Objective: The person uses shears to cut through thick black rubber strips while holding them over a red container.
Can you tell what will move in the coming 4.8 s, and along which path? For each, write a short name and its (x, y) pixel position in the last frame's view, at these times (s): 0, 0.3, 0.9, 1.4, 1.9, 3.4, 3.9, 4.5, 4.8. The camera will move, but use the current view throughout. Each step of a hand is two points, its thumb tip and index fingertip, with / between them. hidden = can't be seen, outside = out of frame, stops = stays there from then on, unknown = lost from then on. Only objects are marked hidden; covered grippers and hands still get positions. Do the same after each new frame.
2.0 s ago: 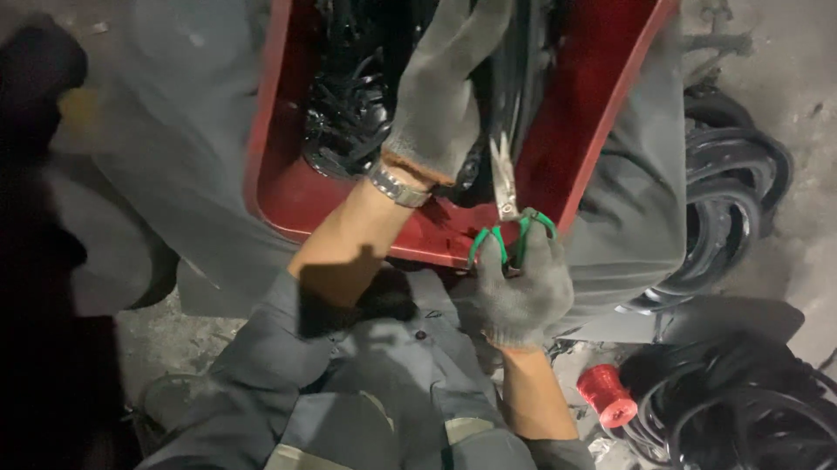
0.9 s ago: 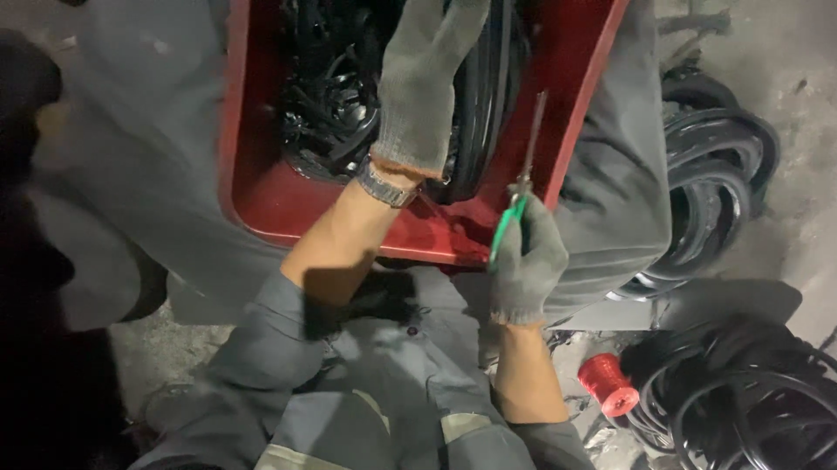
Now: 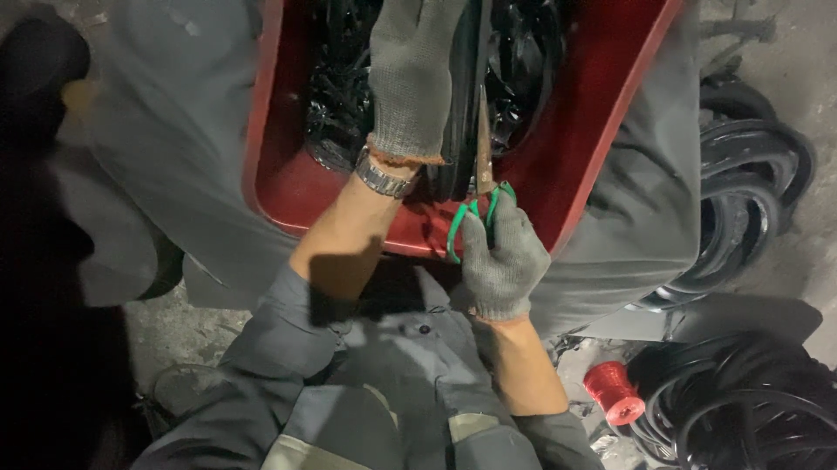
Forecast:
green-handled shears: (484, 180) (485, 171) (504, 120) (579, 28) (558, 219) (521, 166) (568, 109) (568, 151) (586, 176)
black rubber ring: (462, 91) (467, 93) (480, 90) (509, 83) (630, 111) (526, 94) (546, 91) (520, 91) (620, 90)
left hand: (446, 16)/outside (441, 21)/outside (474, 29)/outside (490, 21)/outside (637, 17)/outside (533, 23)/outside (551, 42)/outside outside outside
right hand: (471, 212)/(499, 186) (470, 204)/(499, 178) (492, 153)/(508, 125) (577, 56)/(566, 35) (570, 190)/(560, 160) (501, 198)/(530, 174) (560, 140)/(572, 113) (569, 188)/(556, 165) (569, 219)/(564, 185)

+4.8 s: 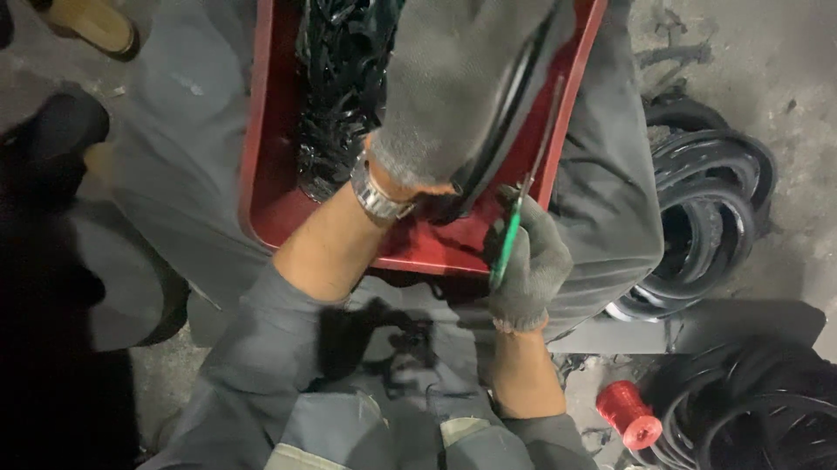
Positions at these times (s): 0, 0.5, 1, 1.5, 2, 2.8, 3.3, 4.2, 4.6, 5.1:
green-handled shears: (527, 185) (477, 187) (463, 178) (481, 144) (513, 90) (536, 189) (489, 197) (483, 167) (518, 135) (464, 194)
black rubber ring: (513, 104) (486, 102) (459, 109) (471, 109) (482, 99) (541, 121) (495, 108) (481, 114) (495, 113) (463, 132)
left hand: (523, 28)/outside (475, 50)/(497, 1) (456, 62)/(462, 18) (467, 52)/(474, 27) (479, 55)/(479, 19) (532, 56)/(567, 13) (498, 69)/(510, 16) (474, 67)/(478, 35) (492, 73)/(484, 28) (472, 79)/(480, 39)
right hand: (516, 225)/(510, 196) (468, 225)/(479, 193) (446, 211)/(467, 188) (466, 175)/(481, 153) (504, 115)/(512, 100) (528, 212)/(527, 184) (482, 231)/(486, 201) (466, 197)/(488, 173) (502, 171)/(510, 151) (455, 229)/(467, 204)

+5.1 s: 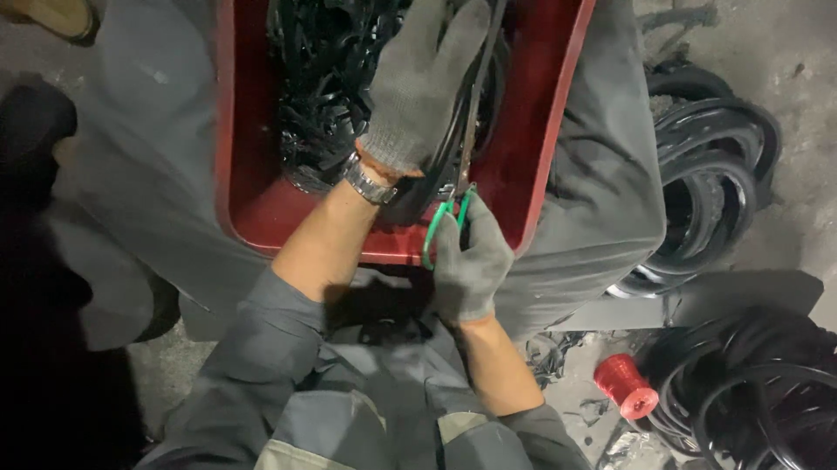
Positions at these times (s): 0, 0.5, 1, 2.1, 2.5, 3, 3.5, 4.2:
green-handled shears: (463, 178) (474, 159) (516, 119) (480, 138) (497, 98) (559, 45) (537, 152) (484, 188)
black rubber ring: (460, 111) (468, 104) (487, 106) (460, 111) (463, 109) (471, 119) (484, 109) (505, 91)
left hand: (470, 52)/(479, 5) (469, 31)/outside (483, 61)/(495, 34) (465, 41)/outside (469, 46)/outside (481, 46)/(482, 10) unknown
right hand: (454, 216)/(465, 188) (456, 192)/(476, 166) (505, 153)/(510, 135) (462, 175)/(481, 151) (482, 129)/(490, 119) (556, 63)/(538, 68) (538, 179)/(517, 162) (476, 216)/(478, 195)

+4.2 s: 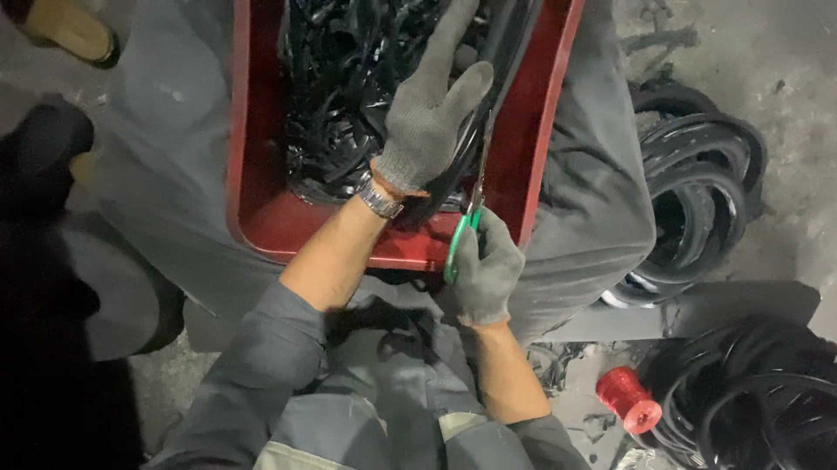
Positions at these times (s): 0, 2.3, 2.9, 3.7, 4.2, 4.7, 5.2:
green-handled shears: (476, 198) (479, 182) (477, 203) (475, 156) (494, 152) (453, 194) (457, 175)
black rubber ring: (489, 104) (467, 114) (477, 113) (466, 111) (465, 113) (454, 119) (452, 120)
left hand: (480, 74)/(461, 6) (482, 36)/outside (486, 45)/(473, 14) (460, 58)/(451, 10) (458, 65)/(445, 14) (459, 56)/(448, 23) (449, 54)/(438, 12)
right hand: (468, 225)/(471, 206) (479, 203)/(477, 179) (471, 235)/(478, 206) (461, 189)/(477, 169) (492, 184)/(493, 169) (439, 226)/(448, 210) (440, 203)/(457, 182)

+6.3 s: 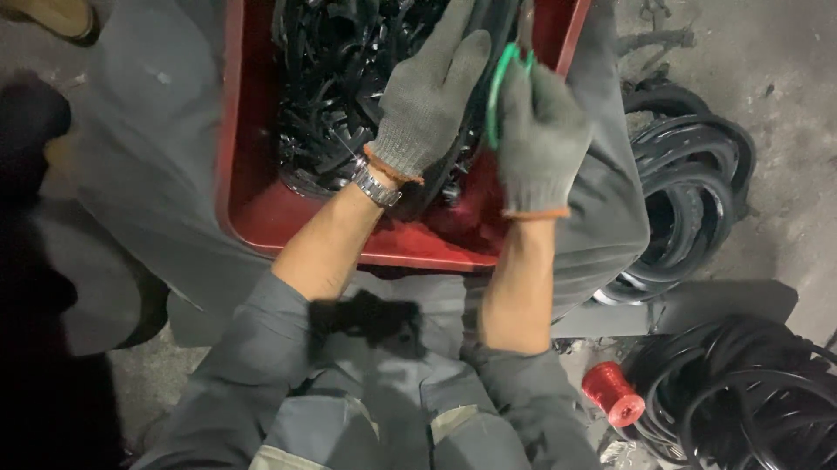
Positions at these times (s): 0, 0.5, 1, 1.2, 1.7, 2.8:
green-handled shears: (521, 50) (511, 149) (521, 198) (484, 185) (455, 168) (480, 111)
black rubber ring: (471, 104) (458, 107) (536, 100) (486, 97) (449, 101) (463, 99)
left hand: (476, 46)/outside (486, 22)/outside (551, 53)/(567, 17) (500, 25)/(500, 23) (441, 28)/outside (465, 28)/outside
right hand: (517, 75)/(516, 67) (515, 177)/(495, 164) (512, 227)/(504, 196) (477, 219)/(478, 196) (439, 199)/(461, 178) (468, 137)/(478, 126)

